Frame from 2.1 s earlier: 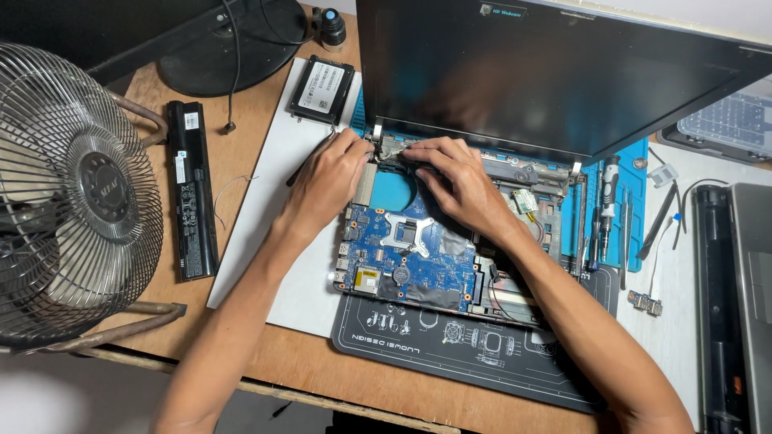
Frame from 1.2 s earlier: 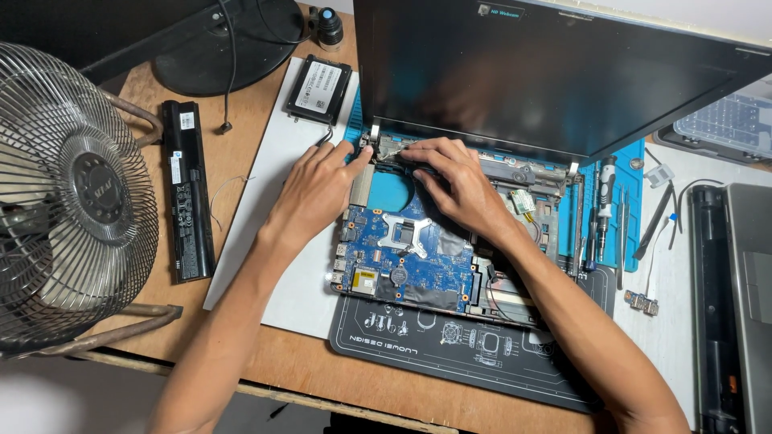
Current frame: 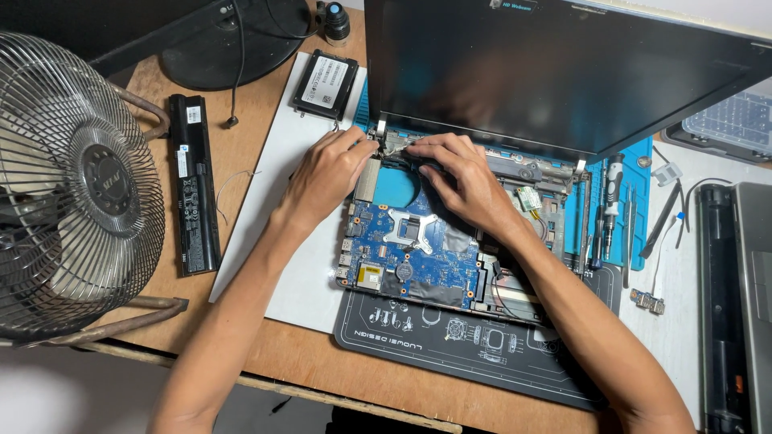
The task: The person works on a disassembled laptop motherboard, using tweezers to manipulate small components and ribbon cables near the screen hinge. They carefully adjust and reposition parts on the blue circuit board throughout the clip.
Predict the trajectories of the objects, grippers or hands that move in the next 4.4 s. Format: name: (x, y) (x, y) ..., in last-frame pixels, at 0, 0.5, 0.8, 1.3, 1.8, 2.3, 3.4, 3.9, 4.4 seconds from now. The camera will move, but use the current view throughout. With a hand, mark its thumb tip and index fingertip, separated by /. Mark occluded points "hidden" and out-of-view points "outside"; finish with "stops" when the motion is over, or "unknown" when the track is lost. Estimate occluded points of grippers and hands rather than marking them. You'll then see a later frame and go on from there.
left hand: (368, 153)/(375, 151) (370, 154)/(375, 149) (371, 153)/(374, 150) (368, 153)/(375, 150) (362, 163)/(378, 163) (361, 168)/(386, 163) (363, 168)/(396, 161) (365, 170)/(395, 158) (366, 168)/(388, 157)
right hand: (422, 170)/(407, 151) (422, 170)/(407, 151) (421, 170)/(408, 152) (422, 171)/(408, 151) (426, 173)/(409, 168) stops

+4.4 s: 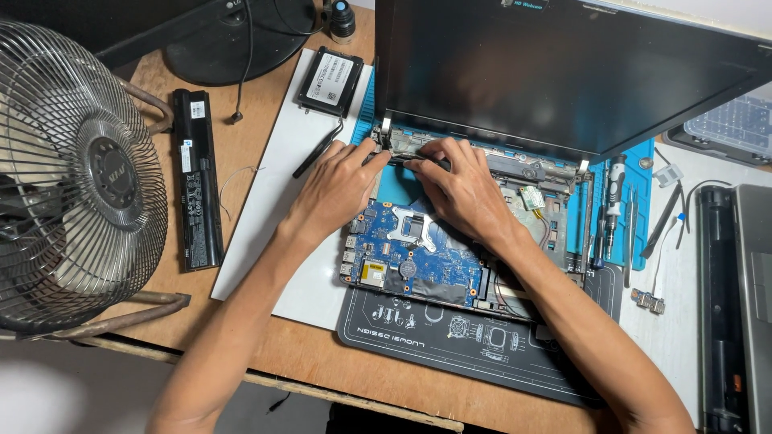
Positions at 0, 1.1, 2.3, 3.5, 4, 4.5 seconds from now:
thin black display cable: (398, 158) (390, 156) (385, 142) (396, 157) stops
left hand: (369, 168)/(391, 157) (357, 160)/(384, 155) (359, 157)/(387, 151) (362, 155)/(387, 155) (385, 160)/(388, 155) (390, 153)/(389, 152)
right hand: (424, 176)/(413, 168) (423, 180)/(401, 163) (405, 154)/(397, 134) (419, 159)/(416, 158) (422, 167)/(411, 158) (418, 169)/(406, 159)

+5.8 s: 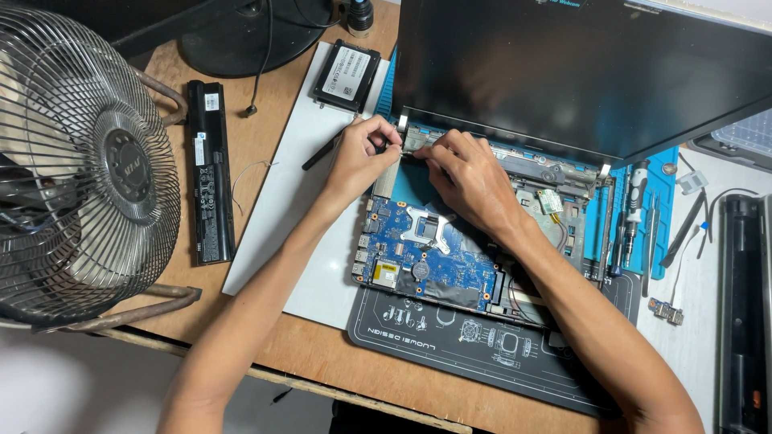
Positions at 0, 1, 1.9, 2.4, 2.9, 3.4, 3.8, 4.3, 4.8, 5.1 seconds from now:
thin black display cable: (408, 153) (416, 155) (432, 160) stops
left hand: (397, 150)/(400, 141) (392, 164)/(406, 162) (400, 167)/(421, 164) (407, 176)/(437, 162) (412, 185)/(441, 170) (411, 185)/(440, 170) (413, 186)/(444, 169) (414, 182)/(441, 173) (410, 178)/(438, 173) (412, 174)/(435, 174)
right hand: (433, 164)/(420, 155) (434, 172)/(429, 156) (463, 172)/(463, 162) (455, 169)/(456, 163) (480, 177)/(469, 171) (479, 185)/(474, 183) (475, 186)/(465, 183) (472, 179)/(463, 169) (471, 175)/(464, 171) (469, 188)/(469, 190)

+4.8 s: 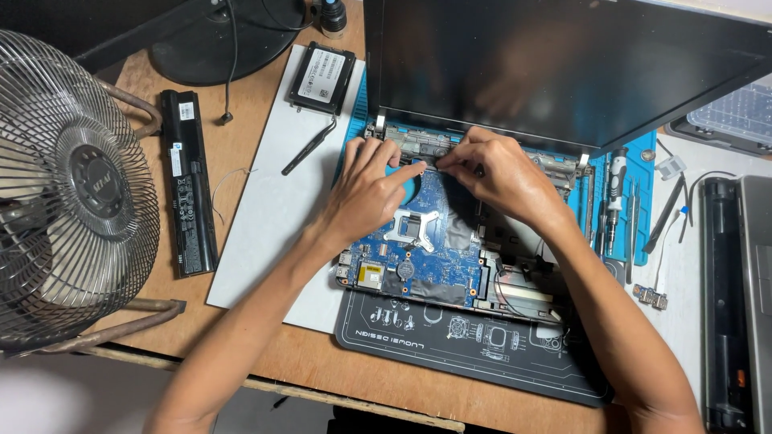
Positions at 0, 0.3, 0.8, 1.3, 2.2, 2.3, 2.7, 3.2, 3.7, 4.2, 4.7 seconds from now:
thin black display cable: (415, 158) (417, 159) (425, 166) (428, 167) (428, 167) (427, 167) (429, 168) (429, 169) (416, 163) (397, 160) (396, 157)
left hand: (391, 179)/(419, 172) (393, 174)/(416, 173) (405, 172)/(415, 168) (405, 178)/(418, 167) (409, 179)/(417, 169) (412, 177)/(416, 167) (420, 170)/(418, 167) (421, 169)/(418, 170) (406, 148)/(408, 150) (355, 143)/(370, 151) (355, 143)/(375, 153)
right hand: (451, 173)/(445, 168) (451, 185)/(451, 187) (447, 178)/(444, 167) (444, 176)/(442, 168) (448, 172)/(445, 164) (447, 175)/(444, 165) (442, 175)/(441, 169) (440, 177)/(441, 170) (442, 173)/(440, 168) (433, 175)/(421, 167) (429, 173)/(423, 170)

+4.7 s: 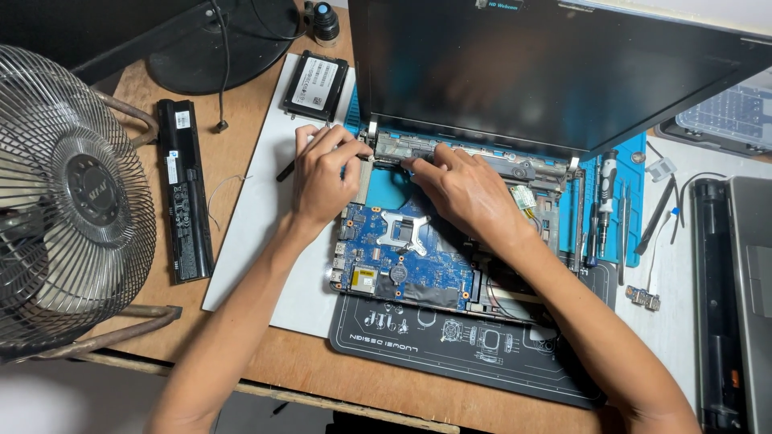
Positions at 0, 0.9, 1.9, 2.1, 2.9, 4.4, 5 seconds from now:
left hand: (348, 149)/(368, 158) (348, 149)/(371, 158) (354, 154)/(370, 167) (364, 159)/(372, 168) stops
right hand: (421, 177)/(415, 175) (453, 159)/(444, 151) (475, 165)/(466, 164) (454, 178)/(455, 171) (453, 177)/(449, 164) (445, 175)/(446, 176) (457, 166)/(455, 165)

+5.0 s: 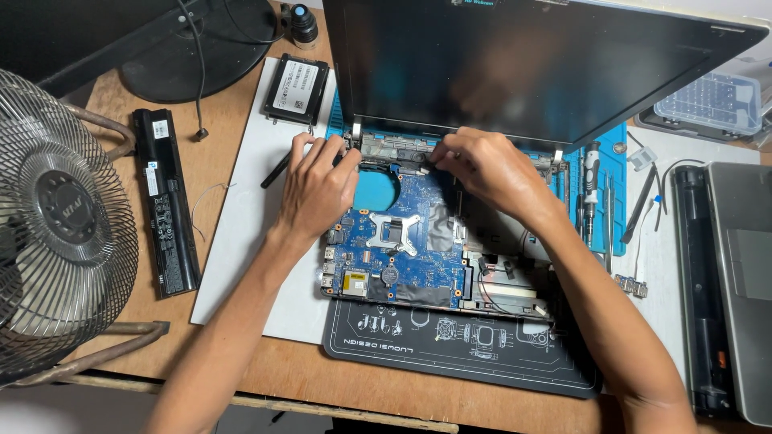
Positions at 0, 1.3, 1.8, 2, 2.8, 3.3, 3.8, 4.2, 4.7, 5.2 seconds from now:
right hand: (441, 164)/(440, 163) (433, 178)/(438, 169) (431, 174)/(437, 168) (429, 175)/(435, 171) (425, 171)/(425, 166) (425, 177)/(425, 164) (432, 169)/(432, 160) (424, 169)/(424, 163) (421, 161)/(417, 157) (431, 164)/(426, 157)

